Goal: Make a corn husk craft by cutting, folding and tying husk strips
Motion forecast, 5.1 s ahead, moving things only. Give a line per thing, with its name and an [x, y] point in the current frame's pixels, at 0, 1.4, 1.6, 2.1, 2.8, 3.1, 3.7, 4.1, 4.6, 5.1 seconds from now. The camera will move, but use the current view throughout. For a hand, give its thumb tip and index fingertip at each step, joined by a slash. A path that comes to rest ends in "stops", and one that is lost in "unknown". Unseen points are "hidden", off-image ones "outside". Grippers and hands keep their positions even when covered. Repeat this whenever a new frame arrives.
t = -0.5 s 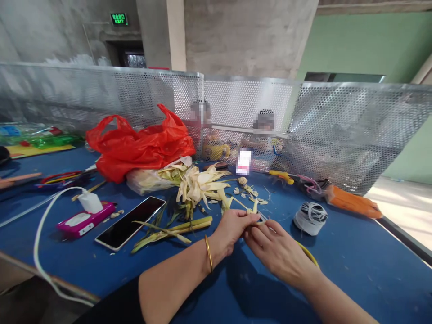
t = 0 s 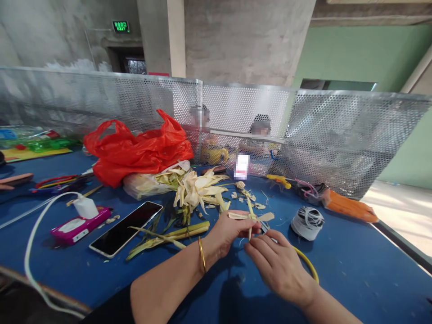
woven corn husk strips: [252, 219] [262, 236] [262, 237] [266, 251] [260, 236] [261, 242] [253, 217] [252, 217] [255, 225] [268, 263]
left hand: [262, 222]/[258, 223] [267, 234]/[265, 242] [267, 236]/[265, 243] [276, 246]/[267, 257] [266, 224]/[269, 243] [268, 235]/[268, 246] [263, 222]/[260, 217] [261, 221]/[256, 218] [266, 228]/[255, 234] [277, 257]/[276, 269]
right hand: [255, 250]/[244, 249] [264, 220]/[271, 233] [266, 216]/[271, 226] [264, 223]/[261, 228] [275, 209]/[275, 209] [267, 216]/[271, 224] [252, 232]/[257, 247] [265, 216]/[266, 227] [265, 218]/[270, 230] [260, 231]/[258, 234]

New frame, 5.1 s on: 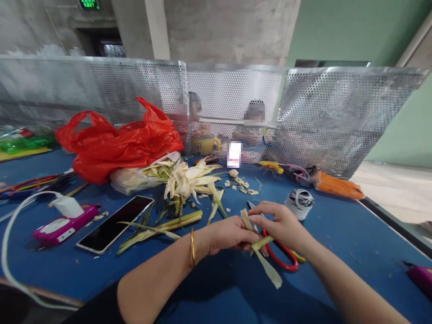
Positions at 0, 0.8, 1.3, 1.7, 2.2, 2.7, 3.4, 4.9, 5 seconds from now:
woven corn husk strips: [258, 245] [257, 229] [255, 227] [251, 217] [242, 207] [243, 206] [259, 237] [245, 207] [245, 208]
left hand: [267, 239]/[266, 250] [262, 220]/[265, 236] [261, 226]/[251, 236] [255, 209]/[252, 224] [251, 204]/[248, 213] [252, 211]/[247, 210] [261, 235]/[253, 246] [253, 214]/[247, 212] [253, 215]/[248, 212]
right hand: [251, 215]/[249, 218] [262, 196]/[263, 201] [260, 200]/[260, 209] [266, 190]/[260, 200] [255, 207]/[257, 215] [247, 226]/[241, 226] [250, 215]/[253, 222] [248, 229]/[244, 232] [248, 232]/[239, 234]

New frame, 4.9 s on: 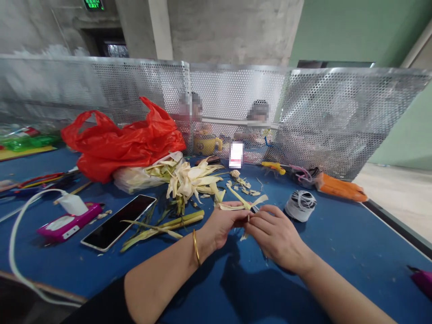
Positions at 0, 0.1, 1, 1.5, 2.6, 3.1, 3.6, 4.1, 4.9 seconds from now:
woven corn husk strips: [247, 208] [247, 209] [252, 211] [247, 205] [250, 212] [261, 238] [245, 213] [250, 210] [249, 209]
left hand: [256, 214]/[250, 213] [255, 215]/[251, 213] [256, 209]/[257, 213] [253, 204]/[252, 203] [256, 208]/[254, 216] [266, 232]/[262, 246] [250, 208]/[254, 218] [255, 214]/[258, 211] [254, 208]/[254, 207]
right hand: [251, 229]/[246, 233] [250, 233]/[242, 234] [267, 196]/[263, 202] [253, 210]/[260, 226] [255, 207]/[258, 222] [252, 213]/[251, 213] [254, 218]/[252, 222] [257, 214]/[256, 221] [255, 214]/[252, 218]

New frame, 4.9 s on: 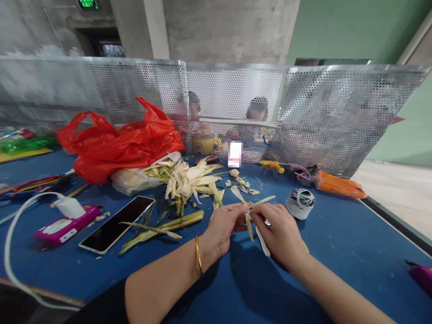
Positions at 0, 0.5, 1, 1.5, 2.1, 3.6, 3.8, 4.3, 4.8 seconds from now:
woven corn husk strips: [248, 208] [245, 206] [252, 211] [243, 206] [254, 214] [252, 211] [252, 212] [254, 219] [258, 233]
left hand: [253, 207]/[253, 206] [253, 207]/[251, 204] [262, 218]/[259, 212] [247, 208]/[242, 206] [258, 220]/[259, 224] [255, 218]/[248, 216] [255, 219]/[247, 214] [255, 224]/[248, 218] [262, 239]/[258, 229]
right hand: [254, 214]/[252, 218] [248, 224]/[242, 224] [257, 209]/[261, 220] [251, 217]/[246, 215] [259, 207]/[257, 213] [255, 205]/[257, 210] [254, 210]/[253, 215] [255, 211]/[253, 208] [252, 220]/[254, 224]

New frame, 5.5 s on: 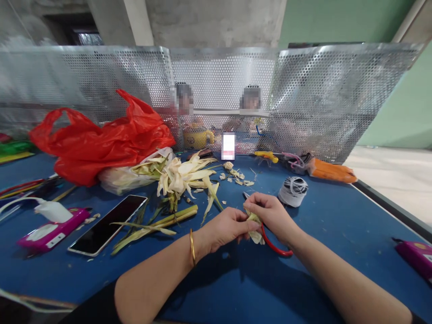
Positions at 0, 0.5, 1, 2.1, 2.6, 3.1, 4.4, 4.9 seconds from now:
woven corn husk strips: [255, 226] [251, 214] [241, 200] [240, 201] [245, 211] [254, 227] [247, 212] [241, 204]
left hand: [264, 224]/[260, 235] [256, 216]/[249, 227] [249, 206]/[244, 211] [247, 194]/[246, 205] [252, 209]/[245, 218] unknown
right hand: [243, 204]/[249, 211] [247, 197]/[255, 207] [241, 224]/[235, 223] [249, 198]/[252, 199] [250, 199]/[248, 199] [244, 204]/[250, 210] [250, 196]/[265, 209] [262, 189]/[257, 186]

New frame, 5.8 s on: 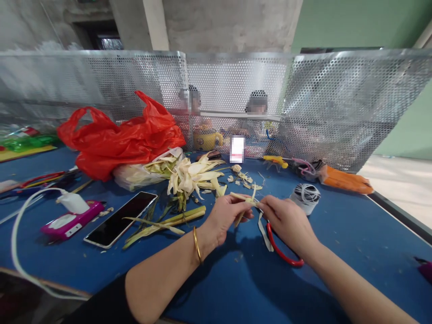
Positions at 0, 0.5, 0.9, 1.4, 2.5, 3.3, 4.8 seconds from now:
woven corn husk strips: [251, 201] [252, 203] [253, 209] [258, 226] [252, 200] [253, 203] hidden
left hand: [255, 203]/[252, 200] [257, 204]/[253, 209] [257, 201]/[254, 215] [266, 225]/[257, 235] [259, 201]/[259, 204] [258, 204]/[253, 207] unknown
right hand: [259, 203]/[262, 209] [257, 211]/[269, 224] [264, 200]/[273, 215] [256, 206]/[260, 215] [249, 214]/[251, 229] [257, 209]/[267, 224] [267, 229]/[257, 228]

